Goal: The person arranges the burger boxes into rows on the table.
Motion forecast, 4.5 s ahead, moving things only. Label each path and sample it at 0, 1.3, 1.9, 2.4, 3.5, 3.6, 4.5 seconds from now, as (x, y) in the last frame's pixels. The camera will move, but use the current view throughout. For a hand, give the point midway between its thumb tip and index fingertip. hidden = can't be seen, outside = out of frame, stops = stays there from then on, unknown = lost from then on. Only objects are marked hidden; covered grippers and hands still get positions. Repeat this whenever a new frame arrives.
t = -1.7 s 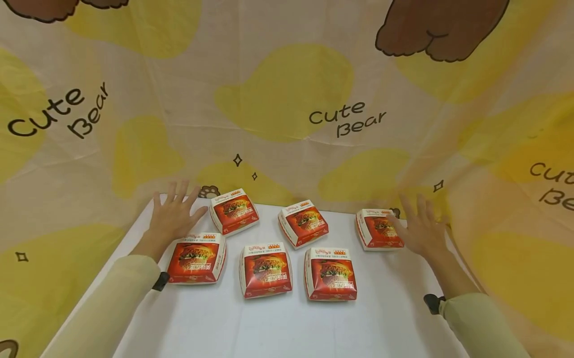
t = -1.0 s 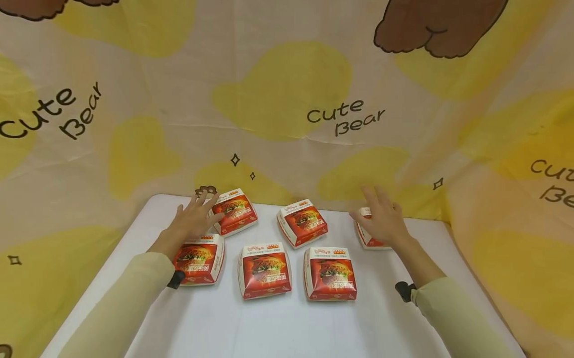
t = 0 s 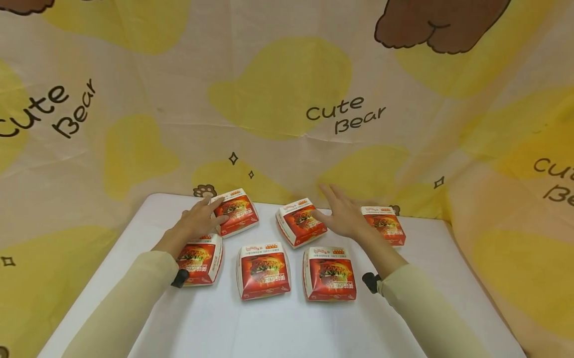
red and white burger box: (235, 213) (249, 220) (252, 223) stops
left hand: (221, 208) (237, 215) (241, 218) (239, 211) (242, 218) stops
right hand: (312, 198) (270, 211) (260, 229) (263, 232) (256, 237) (257, 239) (266, 232)

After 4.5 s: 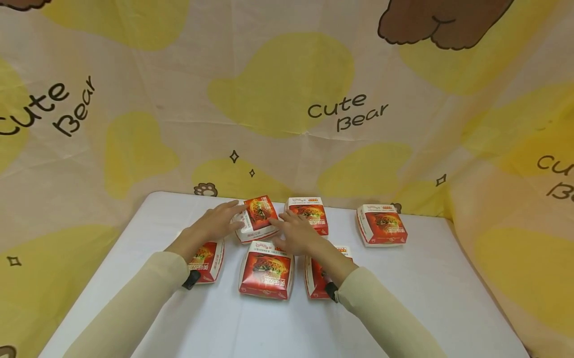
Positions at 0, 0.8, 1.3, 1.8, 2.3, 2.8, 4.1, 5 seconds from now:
left hand: (242, 216) (239, 214) (241, 215) (242, 215) (242, 216) (243, 217) (240, 214) (193, 232)

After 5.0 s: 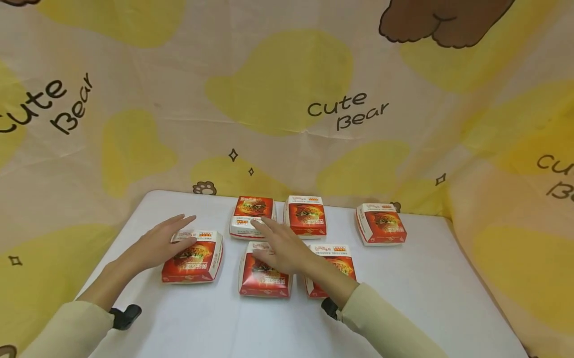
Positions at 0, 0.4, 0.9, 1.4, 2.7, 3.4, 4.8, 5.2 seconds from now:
red and white burger box: (194, 257) (194, 257) (200, 261) (209, 265) (237, 269) (246, 269) stops
red and white burger box: (266, 270) (266, 270) (266, 270) (266, 270) (292, 270) (301, 270) (306, 267) (306, 266)
red and white burger box: (330, 271) (330, 271) (330, 271) (330, 271) (348, 270) (357, 270) stops
left hand: (192, 231) (186, 241) (195, 246) (204, 251) (233, 253) (236, 253) (235, 261) (235, 260)
right hand: (248, 237) (236, 248) (229, 257) (227, 266) (250, 274) (258, 274) (260, 265) (258, 267)

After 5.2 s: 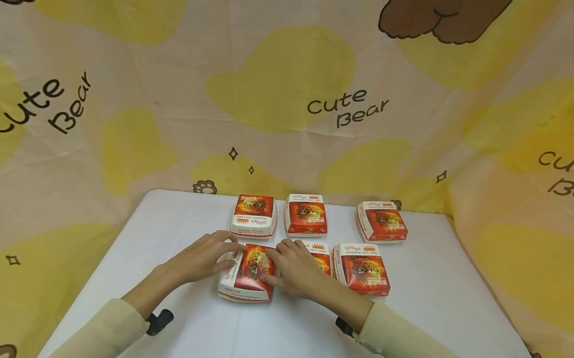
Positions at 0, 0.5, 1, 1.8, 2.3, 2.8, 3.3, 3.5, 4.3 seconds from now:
left hand: (236, 259) (239, 259) (241, 252) (236, 255) (236, 254) (233, 252) (232, 253) (232, 253) (255, 253)
right hand: (259, 266) (259, 265) (258, 269) (263, 259) (262, 257) (258, 257) (257, 257) (257, 257) (307, 248)

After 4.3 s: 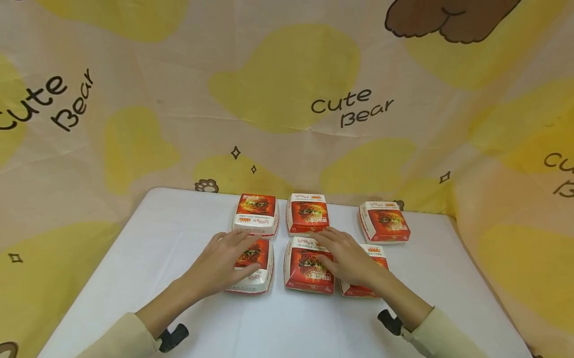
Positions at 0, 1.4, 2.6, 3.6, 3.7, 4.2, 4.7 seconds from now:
left hand: (257, 253) (295, 272) (297, 277) (297, 269) stops
right hand: (309, 248) (319, 259) stops

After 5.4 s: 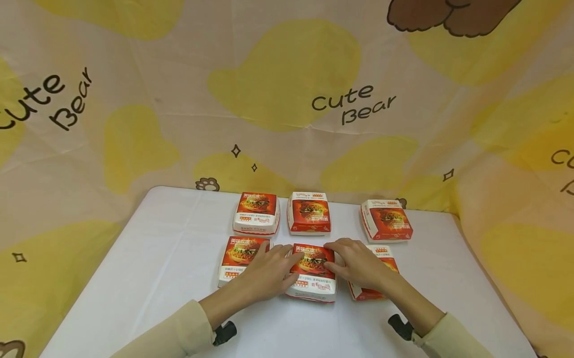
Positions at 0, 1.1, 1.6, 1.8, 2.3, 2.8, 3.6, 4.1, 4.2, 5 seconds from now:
left hand: (299, 266) (303, 225) (307, 221) (307, 218) (303, 218) (302, 219) (308, 225) (313, 222) stops
right hand: (320, 258) (325, 222) (321, 215) (320, 216) (322, 217) (327, 205) stops

